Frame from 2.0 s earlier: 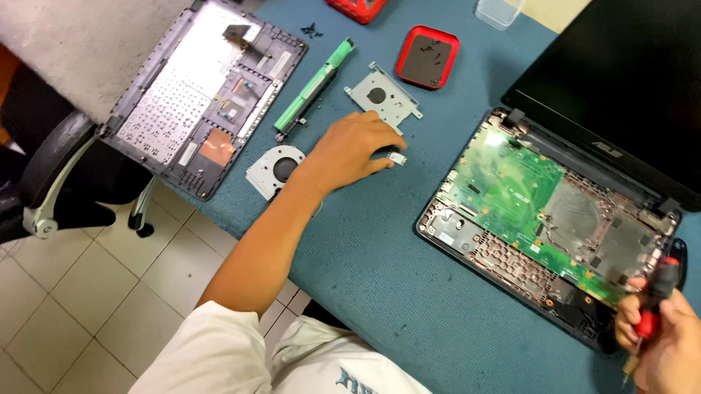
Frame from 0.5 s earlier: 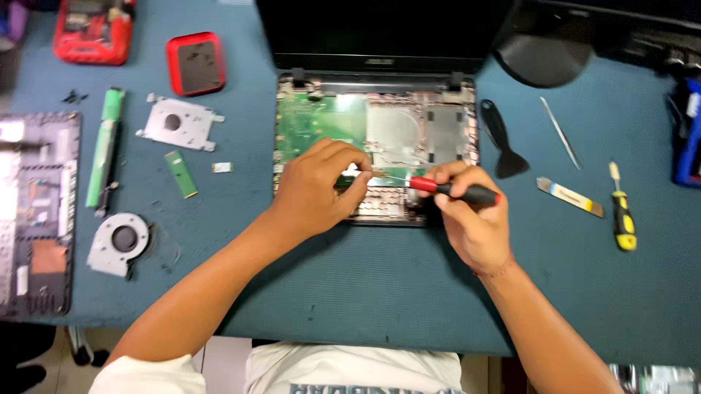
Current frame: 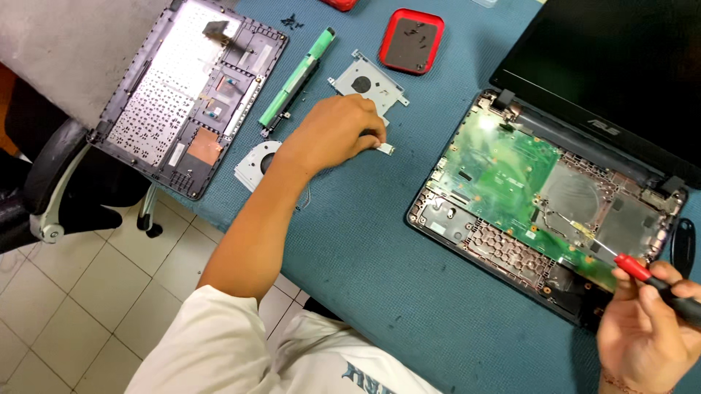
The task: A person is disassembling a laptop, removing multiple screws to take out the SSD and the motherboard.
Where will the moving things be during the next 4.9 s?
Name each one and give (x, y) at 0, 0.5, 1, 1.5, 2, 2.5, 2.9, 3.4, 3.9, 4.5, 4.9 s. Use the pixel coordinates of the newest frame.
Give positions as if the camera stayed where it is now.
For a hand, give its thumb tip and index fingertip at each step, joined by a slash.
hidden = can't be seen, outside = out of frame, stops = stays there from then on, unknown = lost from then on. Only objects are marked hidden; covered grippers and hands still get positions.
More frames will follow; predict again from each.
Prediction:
red and black screwdriver: (633, 268) (637, 263) outside (663, 305) (649, 319) (634, 312) (644, 308) (643, 303) (583, 291) stops
left hand: (380, 142)/(381, 144) (381, 146)/(383, 148) (470, 218)/(480, 198) (487, 226)/(507, 202) (494, 188)/(510, 164) (494, 182)/(508, 165) (493, 180)/(510, 163) (485, 168)/(502, 144) stops
right hand: (646, 294)/(675, 291) (652, 286)/(681, 281) outside (635, 305)/(650, 303) (629, 323)/(639, 313) (612, 320)/(619, 299) (615, 318)/(623, 304) (610, 299)/(625, 294) (552, 291)/(579, 281) (565, 286)/(583, 277) (552, 292)/(579, 280)

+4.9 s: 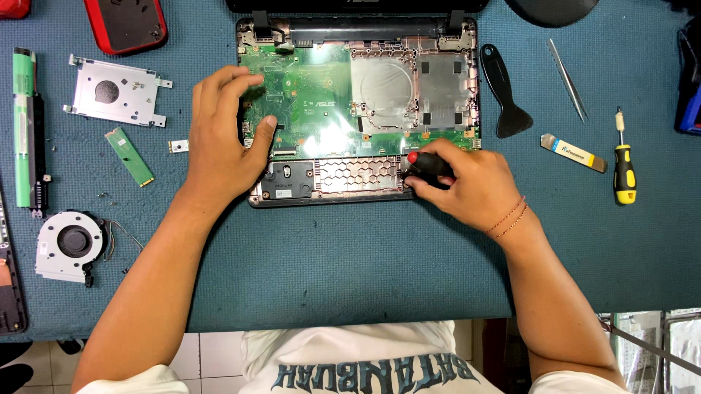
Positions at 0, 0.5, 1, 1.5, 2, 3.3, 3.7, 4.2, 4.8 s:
red and black screwdriver: (433, 165) (427, 175) (426, 165) (429, 168) (429, 169) (511, 127) (511, 132) (526, 81) (544, 90)
left hand: (268, 116)/(260, 79) (271, 117)/(260, 80) (266, 117)/(257, 80) (270, 119)/(258, 79) (271, 118)/(259, 81) (232, 103)/(226, 65) (236, 101)/(225, 64) (242, 101)/(227, 61) (254, 104)/(241, 64)
right hand: (411, 182)/(424, 157) (410, 183)/(419, 166) (411, 178)/(416, 160) (410, 183)/(420, 159) (411, 182)/(417, 161) (500, 96)/(489, 102) (500, 98)/(492, 102) (538, 75)/(540, 42) (546, 79)/(572, 65)

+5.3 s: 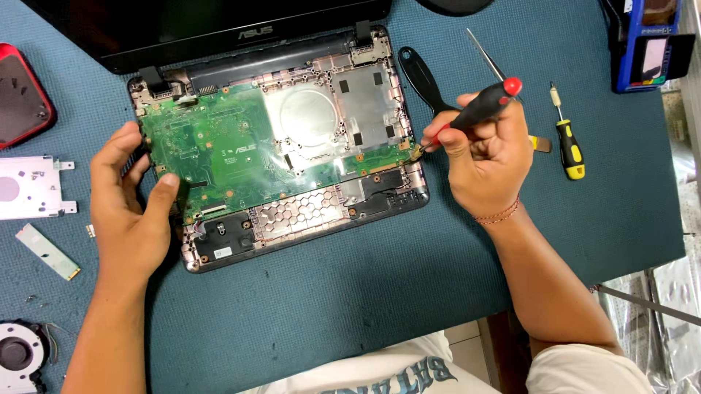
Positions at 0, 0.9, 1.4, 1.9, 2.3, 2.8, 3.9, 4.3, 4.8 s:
red and black screwdriver: (455, 127) (464, 178) (471, 143) hidden hidden hidden (456, 143) (448, 151) (448, 144)
left hand: (168, 177)/(138, 141) (435, 168)/(509, 159) (523, 173)/(497, 123) (491, 164)/(544, 95) (490, 178)/(537, 98) (457, 154)/(541, 98) (518, 155)/(524, 102) (515, 161)/(522, 102) (502, 163)/(527, 86)
right hand: (450, 129)/(466, 109) (454, 158)/(463, 168) (449, 153)/(462, 173) (441, 154)/(452, 142) (429, 158)/(454, 146) (440, 151)/(442, 133) (420, 169)/(432, 139) (419, 166)/(434, 143) (434, 153)/(432, 151)

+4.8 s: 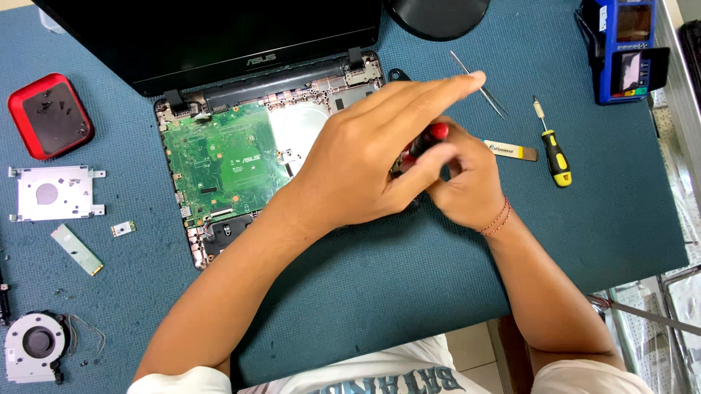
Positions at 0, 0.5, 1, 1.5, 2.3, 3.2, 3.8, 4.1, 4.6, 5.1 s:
red and black screwdriver: (419, 146) (412, 154) (420, 141) (483, 112) (479, 139) (293, 167) (279, 171) (282, 176) (274, 194) hidden
left hand: (459, 157)/(467, 90) (442, 148)/(472, 107) (435, 136)/(459, 108) (366, 146)/(388, 138) (401, 135)/(398, 129) (253, 221)/(244, 206) (258, 224)/(248, 204) (256, 221)/(247, 203) (230, 207)/(235, 185) (233, 246)/(277, 218)
right hand: (414, 157)/(413, 156) (418, 162)/(415, 151) (411, 165)/(410, 142) (477, 120)/(491, 95) (470, 145)/(493, 137) (293, 178)/(296, 145) (276, 179)/(277, 153) (274, 183)/(276, 159) (251, 206)/(273, 191) (301, 199)/(292, 192)

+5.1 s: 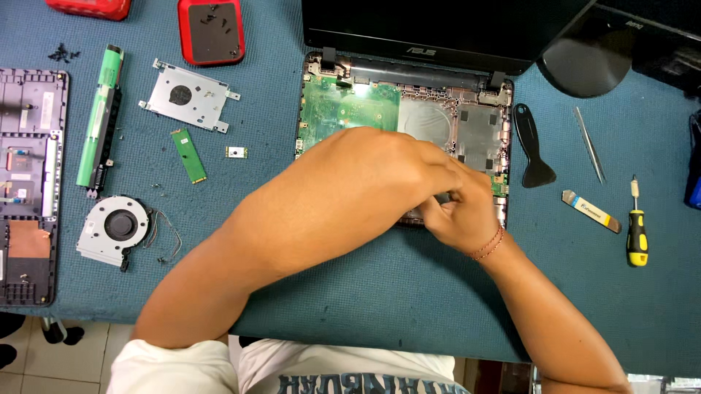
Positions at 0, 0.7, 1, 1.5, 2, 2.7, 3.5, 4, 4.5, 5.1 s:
red and black screwdriver: hidden hidden hidden (431, 172) (435, 178) (430, 167) hidden hidden hidden (448, 157)
left hand: (415, 202)/(469, 193) (469, 188)/(428, 153) (425, 165)/(448, 167) (465, 201)/(434, 150) (471, 170)/(422, 156) (475, 196)/(431, 139) (438, 154)/(448, 155) (436, 157)/(461, 165) (432, 145)/(449, 161) (458, 137)/(462, 124)
right hand: (423, 185)/(420, 177) (433, 183)/(436, 189) (420, 173)/(420, 172) (435, 189)/(437, 188) (424, 182)/(436, 192) (429, 177)/(440, 189) (419, 170)/(420, 163) (422, 179)/(423, 172) (408, 182)/(426, 178) (428, 178)/(446, 190)

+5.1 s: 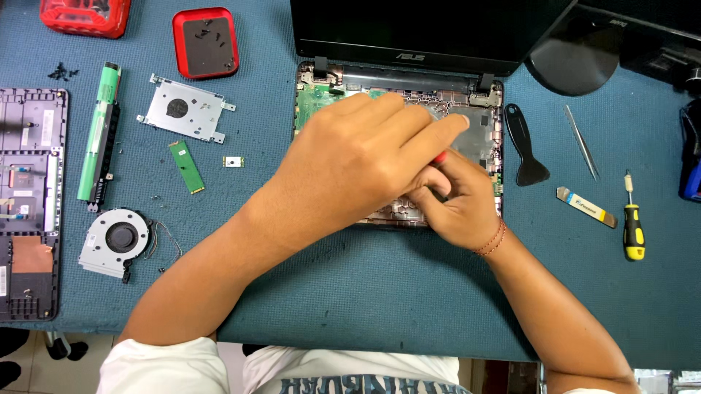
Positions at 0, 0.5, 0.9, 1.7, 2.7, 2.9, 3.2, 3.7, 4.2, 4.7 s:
red and black screwdriver: (436, 161) (520, 113) (512, 122) (518, 130) (469, 146) (398, 157) (307, 142) (306, 144) (295, 156) (292, 161)
left hand: (441, 141)/(444, 128) (399, 148)/(398, 142) (420, 127)/(412, 130) (433, 145)/(424, 138) (350, 150)/(349, 126) (282, 141)/(287, 126) (286, 156)/(287, 142) (286, 158)/(285, 146) (264, 140)/(283, 120) (306, 173)/(289, 141)
right hand: (419, 182)/(437, 193) (533, 122)/(555, 79) (523, 132)/(548, 94) (524, 141)/(555, 102) (478, 155)/(504, 128) (404, 156)/(421, 125) (306, 153)/(316, 117) (303, 150)/(311, 117) (281, 173)/(294, 161) (281, 176)/(291, 163)

